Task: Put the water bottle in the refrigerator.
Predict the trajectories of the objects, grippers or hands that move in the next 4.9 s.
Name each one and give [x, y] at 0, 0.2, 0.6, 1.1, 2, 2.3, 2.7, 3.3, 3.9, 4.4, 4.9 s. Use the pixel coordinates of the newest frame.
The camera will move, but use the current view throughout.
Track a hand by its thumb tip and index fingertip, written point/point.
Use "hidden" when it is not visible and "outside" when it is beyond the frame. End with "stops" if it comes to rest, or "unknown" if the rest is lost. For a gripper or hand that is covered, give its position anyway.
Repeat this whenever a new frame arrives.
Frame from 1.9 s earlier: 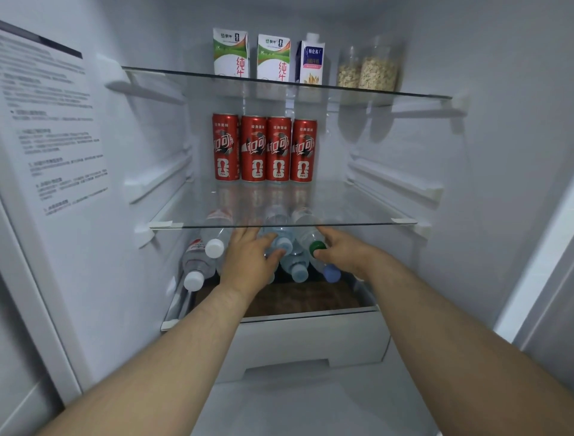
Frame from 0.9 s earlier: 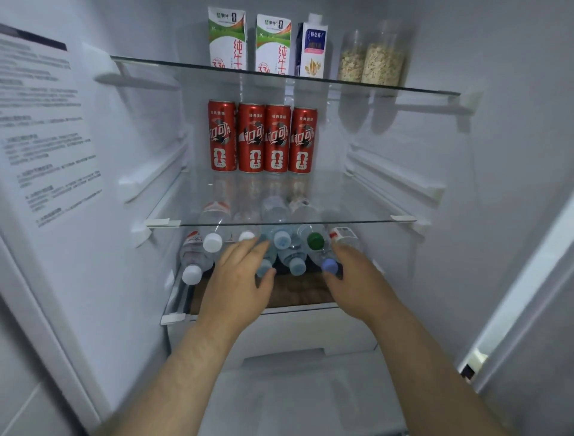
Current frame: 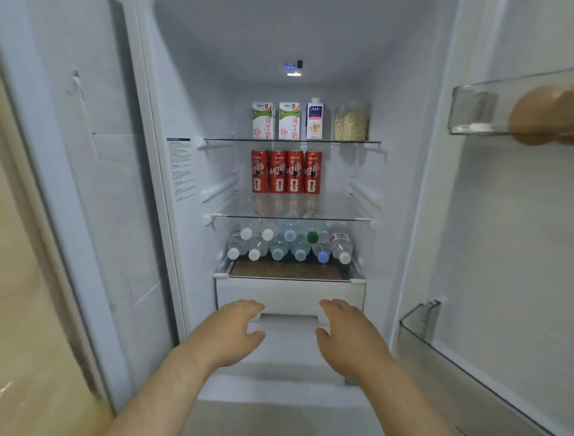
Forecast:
left hand: [265, 325]/[265, 294] [275, 333]/[277, 297] [314, 369]/[319, 333] outside unknown
right hand: [320, 321]/[320, 296] [329, 336]/[328, 302] [360, 390]/[355, 353] outside unknown

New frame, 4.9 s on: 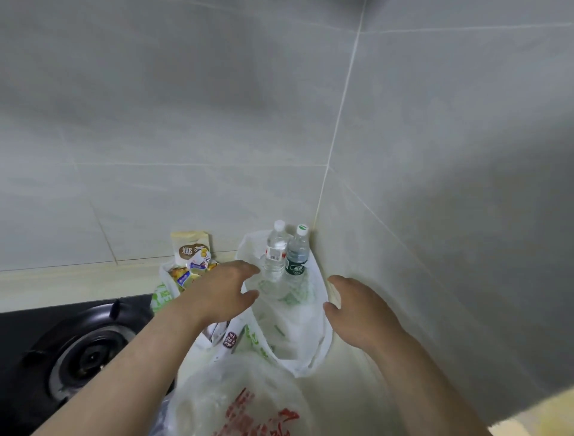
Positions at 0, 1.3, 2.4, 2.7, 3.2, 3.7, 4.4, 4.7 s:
clear water bottle with red and white label: [276, 251] [278, 250] [302, 251] [327, 284] outside hidden hidden hidden
water bottle with dark green label and white cap: [298, 253] [300, 255] [345, 272] [386, 317] outside hidden hidden hidden
left hand: [258, 287]/[260, 261] [280, 253]/[285, 229] [307, 245]/[312, 221] [341, 284]/[349, 251] outside unknown
right hand: [326, 297]/[329, 269] [291, 251]/[298, 239] [339, 261]/[350, 240] [382, 310]/[397, 279] outside unknown

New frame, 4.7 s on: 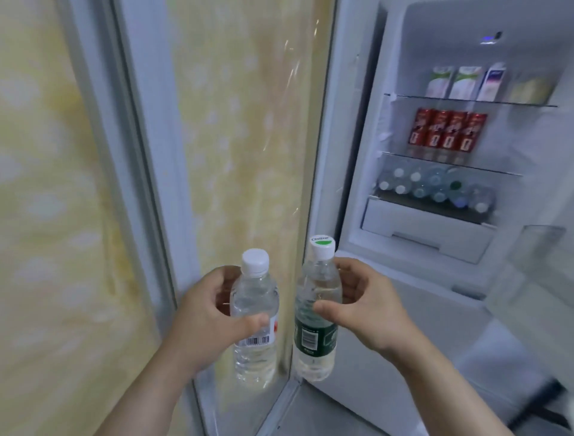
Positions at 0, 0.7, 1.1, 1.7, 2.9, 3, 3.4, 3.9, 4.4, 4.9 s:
clear water bottle with red and white label: [255, 318] [437, 223] [444, 205] [424, 183] [424, 191] stops
water bottle with dark green label and white cap: [317, 308] [459, 255] [466, 230] [445, 206] [444, 209] [444, 207] [445, 210] [468, 196] [483, 188] [487, 184]
left hand: [266, 326]/[253, 278] [417, 249]/[402, 227] [428, 231]/[418, 211] [422, 214]/[419, 196] [424, 215]/[415, 201] [420, 211]/[411, 197] [430, 214]/[433, 217] [462, 206]/[459, 224] [491, 189]/[490, 193] [494, 184]/[494, 191]
right hand: [315, 310]/[319, 270] [449, 261]/[460, 236] [457, 239]/[466, 220] [438, 217]/[450, 206] [441, 210]/[452, 202] [448, 200]/[455, 194] [450, 200]/[455, 199] [481, 187]/[487, 181] [487, 201]/[499, 185] [485, 197]/[500, 185]

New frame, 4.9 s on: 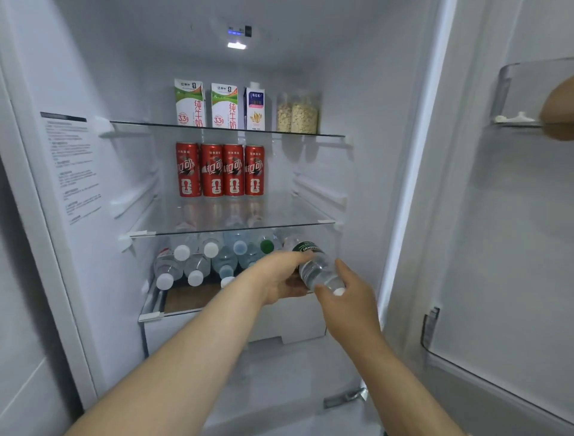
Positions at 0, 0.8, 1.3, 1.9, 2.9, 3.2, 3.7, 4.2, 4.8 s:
clear water bottle with red and white label: [227, 282] [227, 282] [227, 282] [227, 282] [226, 314] [232, 317] [237, 306] [244, 272] [238, 277]
water bottle with dark green label and white cap: [314, 263] [287, 240] [283, 237] stops
left hand: [317, 255]/[319, 262] [257, 250]/[254, 229] [242, 244]/[242, 230] [243, 243]/[241, 232] [216, 306]/[224, 292] [224, 317]/[229, 297] [234, 356]/[224, 327] [202, 293]/[198, 277] [206, 284]/[195, 270]
right hand: [318, 283]/[325, 256] [288, 252]/[290, 238] [282, 255]/[287, 231] [282, 244]/[284, 229] [223, 287]/[225, 274] [229, 293]/[231, 278] [261, 268]/[261, 257] [287, 252]/[286, 247] [256, 287]/[273, 282]

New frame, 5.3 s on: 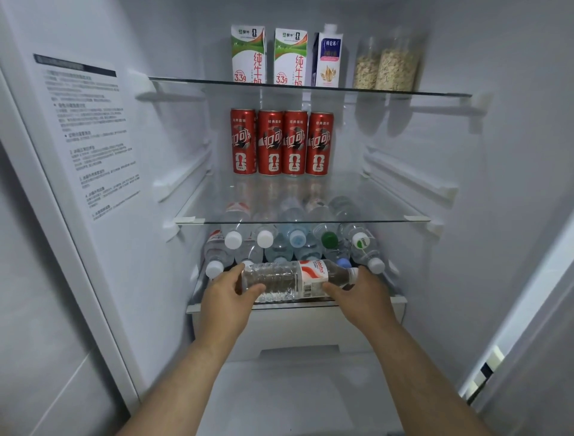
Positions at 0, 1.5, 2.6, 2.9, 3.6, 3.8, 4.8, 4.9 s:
left hand: [263, 284]/[248, 261] [272, 295]/[258, 285] [267, 294]/[249, 262] [261, 302]/[248, 270] [256, 362]/[243, 317] [269, 376]/[257, 325] unknown
right hand: [320, 286]/[338, 278] [325, 289]/[347, 263] [331, 289]/[347, 257] [333, 301]/[338, 268] [354, 358]/[350, 320] [378, 379]/[371, 324] unknown

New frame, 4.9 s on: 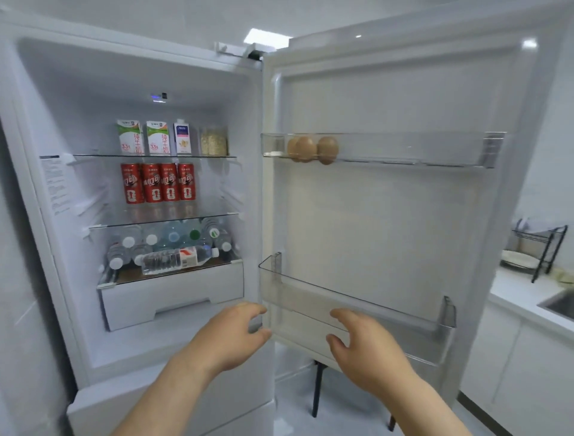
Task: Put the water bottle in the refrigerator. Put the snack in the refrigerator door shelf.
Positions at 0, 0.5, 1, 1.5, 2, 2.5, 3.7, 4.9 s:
left hand: [270, 324]/[266, 299] [419, 376]/[404, 336] outside outside unknown
right hand: [328, 328]/[329, 302] [529, 409]/[514, 363] outside unknown

